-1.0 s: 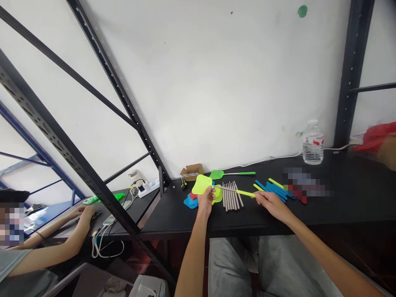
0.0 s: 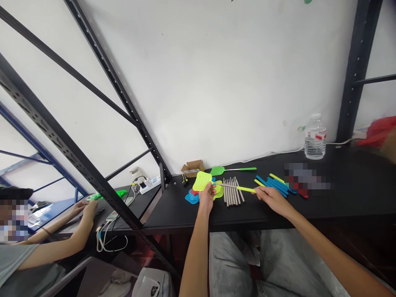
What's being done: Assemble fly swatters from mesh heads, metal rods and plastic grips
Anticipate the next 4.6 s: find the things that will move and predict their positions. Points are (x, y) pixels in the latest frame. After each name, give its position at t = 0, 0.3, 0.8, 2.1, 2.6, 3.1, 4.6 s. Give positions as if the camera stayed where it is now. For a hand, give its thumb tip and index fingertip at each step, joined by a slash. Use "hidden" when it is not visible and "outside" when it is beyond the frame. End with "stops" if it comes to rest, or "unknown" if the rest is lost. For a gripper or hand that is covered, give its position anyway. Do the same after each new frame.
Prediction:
right hand: (256, 189)/(259, 199) (256, 190)/(259, 200) (255, 190)/(260, 200) (254, 193)/(257, 191) (253, 193)/(255, 193) (253, 190)/(259, 202) (255, 187)/(255, 195)

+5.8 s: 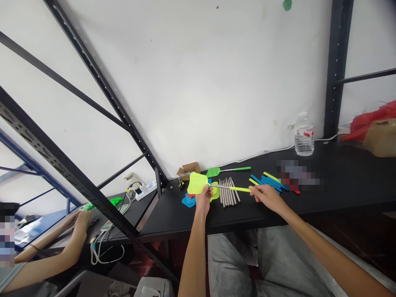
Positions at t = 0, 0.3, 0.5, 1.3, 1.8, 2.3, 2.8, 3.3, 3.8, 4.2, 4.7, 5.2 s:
right hand: (250, 187)/(253, 198) (249, 188)/(249, 193) (249, 191)/(249, 189) (249, 189)/(252, 197) (249, 187)/(250, 194) (248, 190)/(249, 192) (250, 187)/(255, 200) (248, 191)/(249, 189) (248, 190)/(252, 198) (249, 188)/(251, 197) (248, 192)/(250, 195) (250, 187)/(254, 201)

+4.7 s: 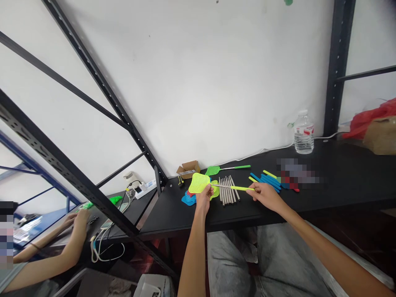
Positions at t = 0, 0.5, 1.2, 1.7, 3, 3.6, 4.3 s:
yellow mesh swatter head: (200, 183) (200, 183) (200, 184) (200, 182) (205, 171) (212, 171) (211, 171)
metal rod with yellow grip: (236, 188) (236, 187) (237, 189) (236, 188) (234, 172) stops
left hand: (210, 185)/(210, 184) (211, 185)/(211, 184) (211, 185)/(210, 185) (212, 185)/(210, 184) (210, 185)/(213, 184) (211, 185)/(214, 184) (224, 193)/(225, 193)
right hand: (247, 190)/(249, 193) (249, 185)/(254, 199) (247, 189)/(249, 193) (247, 190)/(253, 199) (242, 172)/(242, 175) (243, 168)/(244, 169) (261, 180)/(262, 175)

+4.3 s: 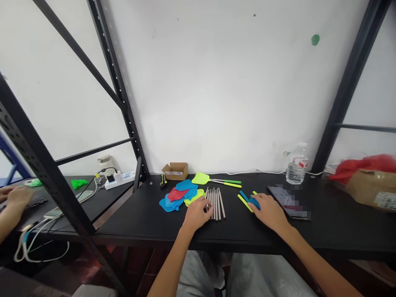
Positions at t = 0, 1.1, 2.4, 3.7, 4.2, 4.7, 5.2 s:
metal rod: (207, 199) (206, 202) (203, 201) (205, 201) (206, 202) (208, 209) (212, 211)
blue plastic grip: (246, 199) (243, 198) (242, 196) (242, 197) (241, 196) stops
left hand: (210, 207)/(211, 207) (204, 206)/(208, 202) (202, 206)/(206, 200) (205, 206)/(207, 203) (203, 206)/(207, 206) (206, 209)/(210, 209) (209, 211)/(214, 210)
right hand: (251, 202)/(252, 196) (250, 201)/(250, 200) (247, 198)/(249, 199) (246, 200)/(246, 199) stops

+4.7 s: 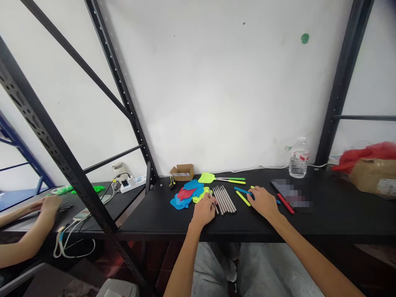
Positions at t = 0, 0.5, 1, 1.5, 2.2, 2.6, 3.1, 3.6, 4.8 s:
metal rod: (215, 205) (219, 206) (221, 206) (218, 197) (219, 197) (219, 197) (220, 197) (221, 198) (219, 202)
blue plastic grip: (244, 191) (242, 192) (241, 195) (237, 192) (236, 194) (236, 194) (236, 194) (237, 195) (233, 199)
right hand: (249, 193)/(249, 193) (248, 194)/(248, 194) (245, 196)/(246, 197) (244, 194)/(242, 193) (244, 195)/(240, 193) (244, 195)/(240, 193) (245, 195)/(241, 192) (245, 194)/(241, 192) (241, 199)/(237, 197)

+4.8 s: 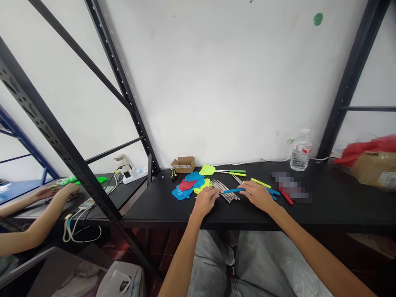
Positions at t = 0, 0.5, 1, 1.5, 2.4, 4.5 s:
metal rod: (220, 193) (218, 195) (220, 187) (220, 189) (223, 192) (225, 184)
blue plastic grip: (234, 191) (231, 195) (238, 184) (238, 186) (240, 191) (242, 187)
left hand: (218, 194)/(222, 192) (221, 198)/(223, 192) (214, 189)/(215, 186) (213, 189)/(216, 188) (217, 192)/(217, 191) (199, 182)/(188, 174)
right hand: (242, 191)/(238, 188) (238, 196)/(234, 192) (247, 184)/(242, 183) (245, 186)/(244, 184) (243, 188)/(244, 192) (242, 189)/(244, 190)

